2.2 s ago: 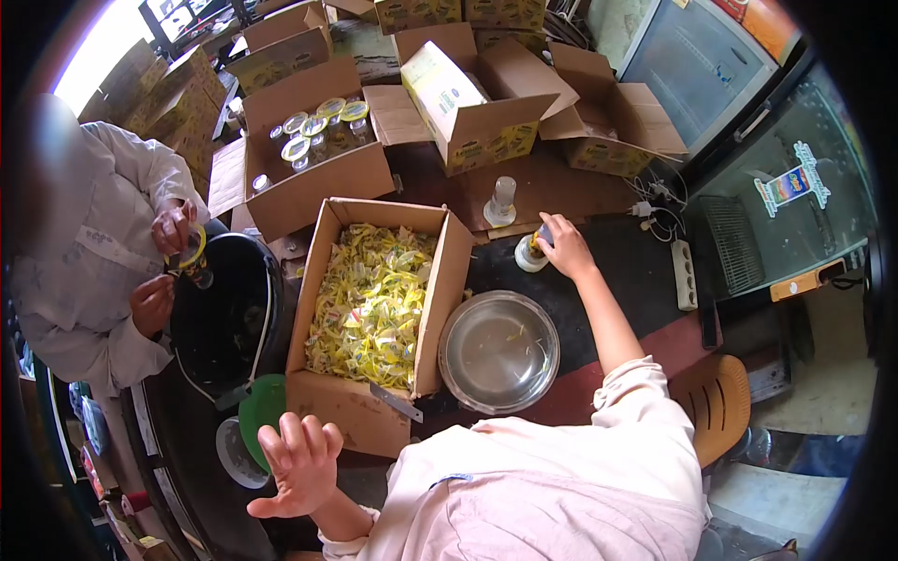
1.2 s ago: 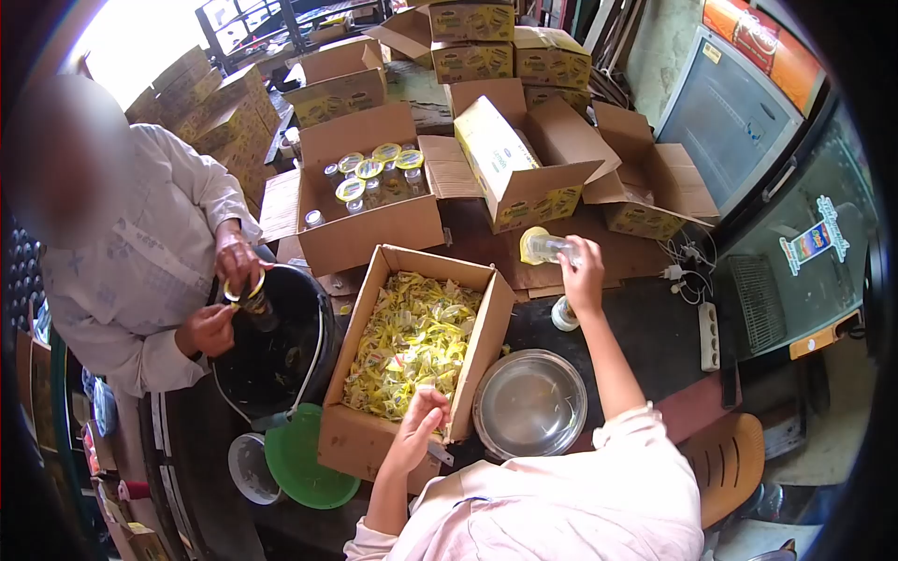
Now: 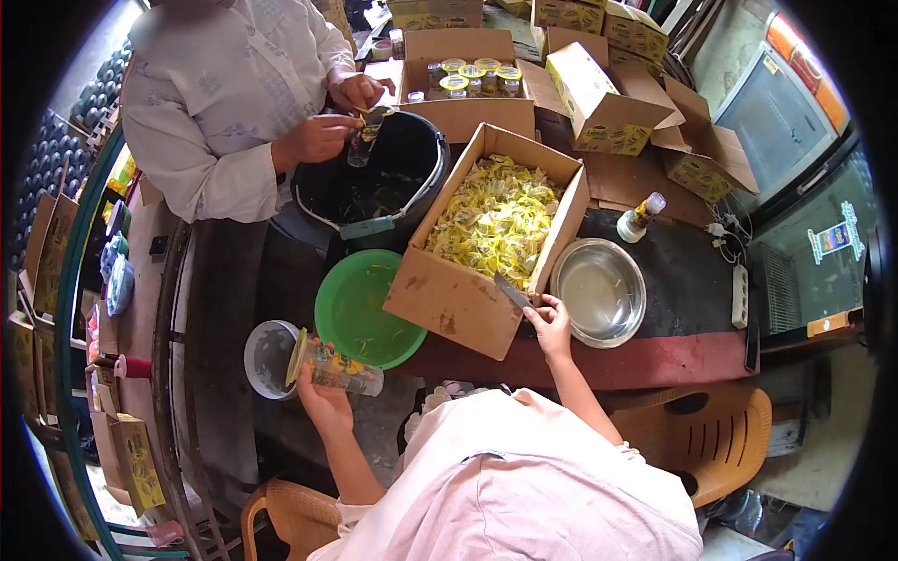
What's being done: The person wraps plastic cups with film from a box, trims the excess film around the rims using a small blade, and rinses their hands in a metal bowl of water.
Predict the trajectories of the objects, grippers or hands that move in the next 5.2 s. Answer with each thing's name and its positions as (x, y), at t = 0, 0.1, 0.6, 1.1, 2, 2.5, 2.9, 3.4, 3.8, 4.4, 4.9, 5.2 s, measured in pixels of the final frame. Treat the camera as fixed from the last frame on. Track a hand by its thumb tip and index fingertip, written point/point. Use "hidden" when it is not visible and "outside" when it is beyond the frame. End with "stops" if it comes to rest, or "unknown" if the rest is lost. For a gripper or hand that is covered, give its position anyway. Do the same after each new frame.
clear plastic cup with yellow film lid: (335, 367) (329, 364) (342, 356) (342, 353) (335, 347) (336, 162) (356, 164) (360, 169) (360, 168) (364, 164) stops
small flat metal blade: (515, 295) (521, 298) (527, 282) (550, 299) (574, 294) (564, 310) (525, 282) (530, 285) (548, 307) (514, 202) (372, 141) (369, 143)
left hand: (301, 366)/(309, 341) (297, 362)/(304, 336) (305, 348)/(313, 322) (306, 344)/(317, 321) (302, 343)/(311, 316) (341, 150)/(326, 135) (363, 155)/(356, 148) (367, 158)/(359, 150) (366, 158)/(359, 150) (386, 164)/(355, 142) stops
right hand: (525, 309)/(541, 299) (529, 314)/(543, 303) (549, 300)/(543, 291) (570, 323)/(567, 315) (586, 301)/(585, 299) (552, 297)/(555, 296) (527, 310)/(532, 299) (530, 297)/(542, 290) (557, 315)/(560, 308) (520, 214)/(523, 211) (386, 141)/(369, 132) (381, 143)/(367, 134)

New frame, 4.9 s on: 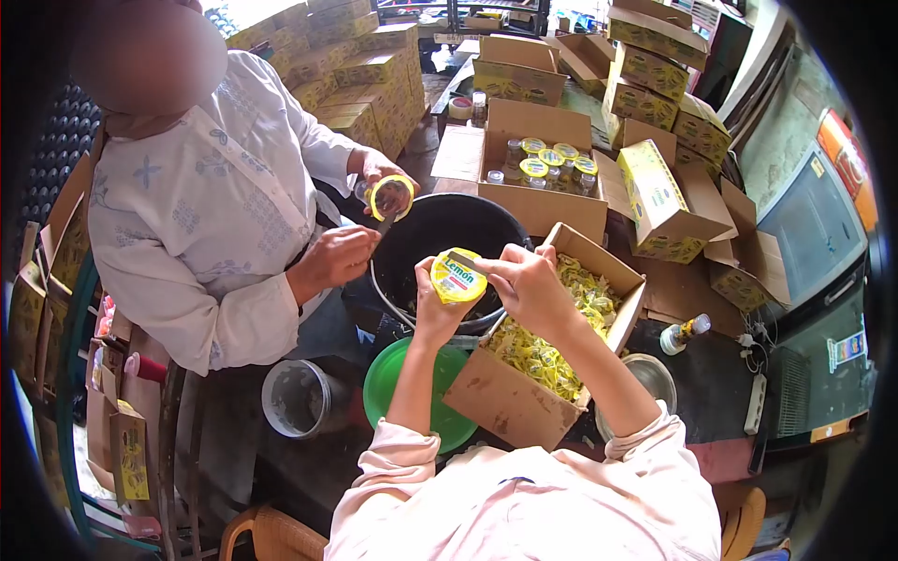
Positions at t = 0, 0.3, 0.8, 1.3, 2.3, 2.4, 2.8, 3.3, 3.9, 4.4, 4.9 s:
clear plastic cup with yellow film lid: (456, 282) (455, 278) (456, 269) (455, 274) (454, 299) (454, 296) (455, 282) (470, 269) (463, 273) (459, 291) (454, 307)
small flat metal blade: (470, 264) (465, 262) (463, 254) (459, 264) (467, 299) (471, 299) (505, 269) (484, 237) (466, 254) (464, 275) (456, 295)
left hand: (485, 291)/(445, 260) (486, 288)/(444, 258) (486, 280)/(445, 251) (482, 287)/(444, 255) (483, 309)/(441, 278) (482, 306)/(440, 273) (479, 297)/(445, 262) (470, 290)/(475, 246) (460, 293)/(471, 251) (454, 311)/(466, 265) (448, 327)/(460, 279)
right hand: (493, 281)/(477, 267) (486, 280)/(473, 267) (490, 277)/(472, 262) (486, 283)/(469, 272) (498, 316)/(477, 306) (505, 315)/(484, 306) (532, 285)/(515, 266) (515, 251)/(494, 240) (499, 269)/(477, 259) (498, 290)/(474, 280) (492, 306)/(468, 300)

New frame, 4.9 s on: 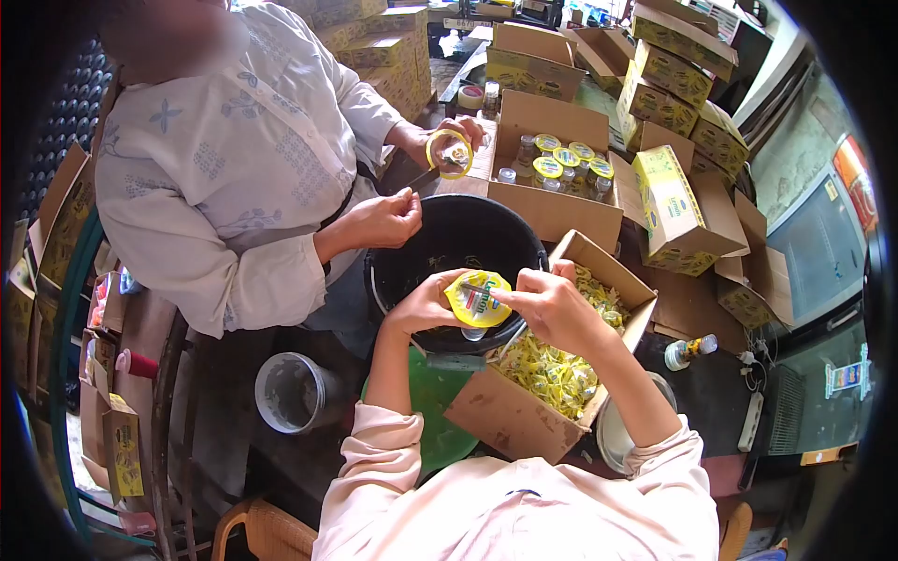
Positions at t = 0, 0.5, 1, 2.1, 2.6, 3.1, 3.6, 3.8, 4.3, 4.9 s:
clear plastic cup with yellow film lid: (478, 306) (474, 310) (476, 302) (439, 278) (445, 268) (441, 237) (448, 258) (459, 266) (454, 269) (461, 331)
small flat metal blade: (484, 292) (482, 303) (506, 298) (599, 355) (611, 384) (635, 416) stops
left hand: (472, 327)/(485, 276) (473, 334)/(484, 281) (481, 327)/(487, 276) (460, 293)/(456, 291) (456, 289)/(463, 278) (446, 269)/(453, 241) (451, 288)/(469, 233) (480, 296)/(463, 246) (439, 295)/(445, 250) (456, 362)/(435, 339)
right hand: (523, 306)/(498, 298) (523, 312)/(499, 309) (553, 305)/(531, 304) (601, 371)/(605, 356) (610, 401)/(615, 386) (633, 429)/(638, 416) stops

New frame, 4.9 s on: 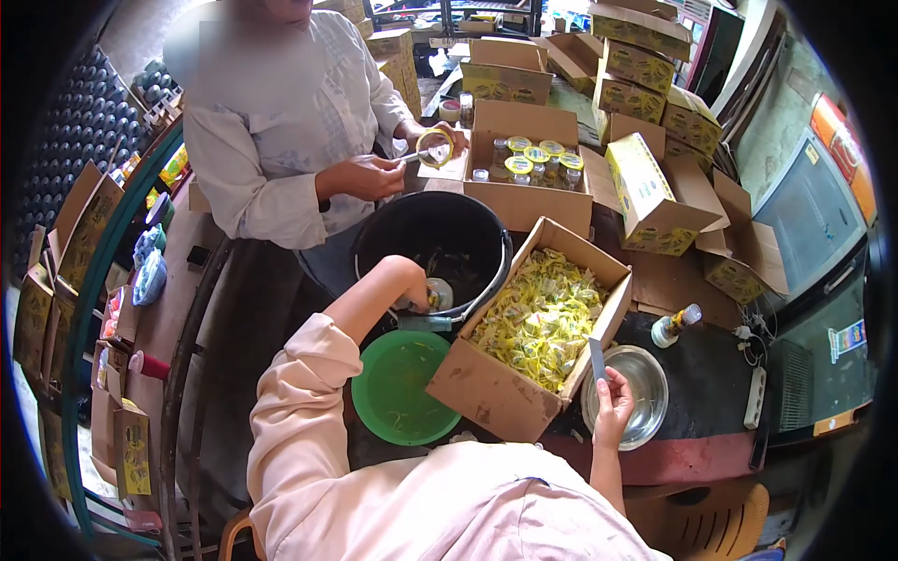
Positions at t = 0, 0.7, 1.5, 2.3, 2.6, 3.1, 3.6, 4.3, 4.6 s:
clear plastic cup with yellow film lid: (425, 295) (425, 284) (425, 293) (416, 286) (429, 274) (438, 262) (442, 263) (595, 339) (589, 352)
small flat metal blade: (598, 360) (601, 375) (583, 391) (570, 402) (566, 400) (563, 399) (579, 399) stops
left hand: (420, 319)/(404, 304) (421, 314)/(406, 299) (424, 318)/(417, 289) (411, 305)/(401, 279) (429, 295)/(415, 274) (442, 288)/(424, 251) (454, 277)/(427, 252) (579, 370)/(573, 322) (574, 383)/(574, 330)
right hand: (600, 381)/(606, 369) (604, 391)/(610, 379) (583, 395)/(593, 386) (573, 401)/(579, 383) (568, 400)/(577, 382) (566, 398)/(578, 384) (607, 388)/(614, 376) (636, 330)/(638, 319) (604, 339)/(607, 326)

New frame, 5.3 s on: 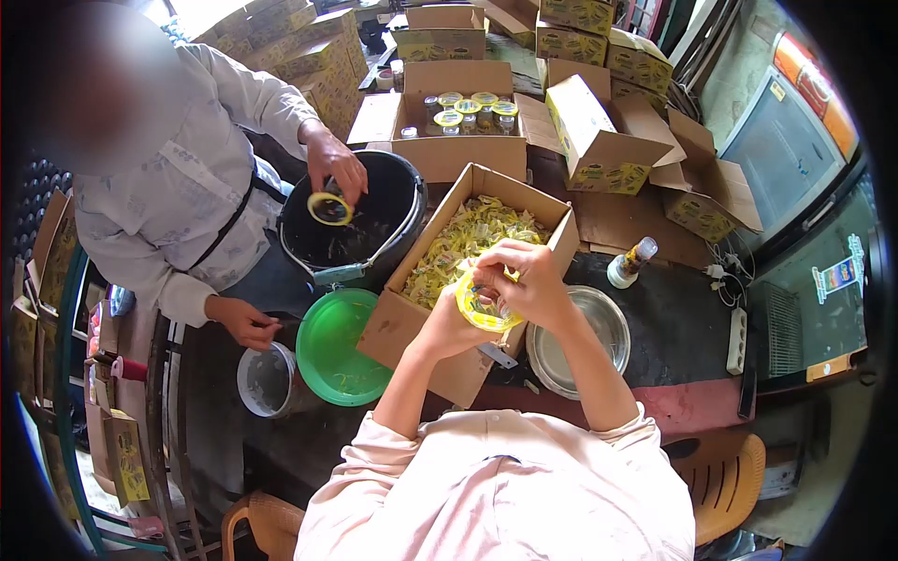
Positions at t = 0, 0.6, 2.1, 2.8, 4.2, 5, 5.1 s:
clear plastic cup with yellow film lid: (484, 302) (460, 291) (471, 290) (474, 286) (453, 287) (462, 291) (465, 292)
left hand: (506, 328)/(498, 287) (480, 312)/(468, 277) (485, 307)/(473, 278) (488, 311)/(479, 274) (470, 306)/(437, 273) (480, 313)/(462, 273) (479, 313)/(462, 275)
right hand: (484, 273)/(481, 268) (504, 229)/(509, 220) (469, 277)/(471, 271) (477, 248)/(485, 250) (471, 249)/(490, 251) (457, 275)/(458, 267) (459, 274)/(460, 266)

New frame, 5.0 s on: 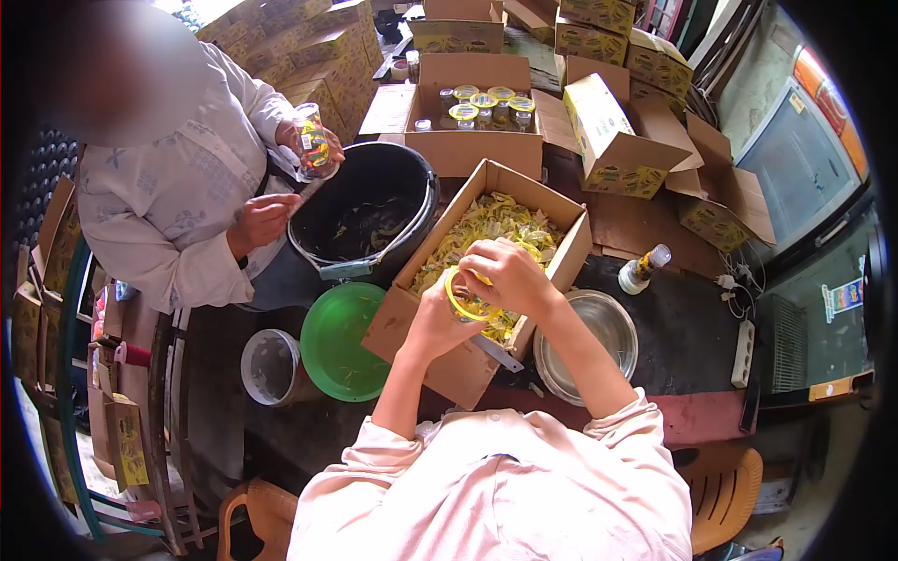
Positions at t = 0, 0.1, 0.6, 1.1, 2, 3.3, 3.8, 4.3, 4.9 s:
clear plastic cup with yellow film lid: (471, 296) (475, 296) (458, 298) (460, 296) (481, 319) (472, 291) (456, 283) (448, 285) (458, 262)
left hand: (488, 319)/(472, 277) (488, 319)/(472, 278) (475, 313)/(454, 277) (477, 310)/(454, 276) (488, 340)/(484, 313) (475, 316)/(454, 259) (481, 300)/(466, 247) (466, 313)/(475, 269) (472, 275)/(445, 223)
right hand: (467, 279)/(469, 271) (469, 278)/(471, 270) (495, 249)/(497, 250) (489, 254)/(488, 255) (472, 292)/(483, 288) (479, 278)/(492, 277) (481, 285)/(491, 284) (484, 296)/(496, 303) (476, 270)/(488, 280)

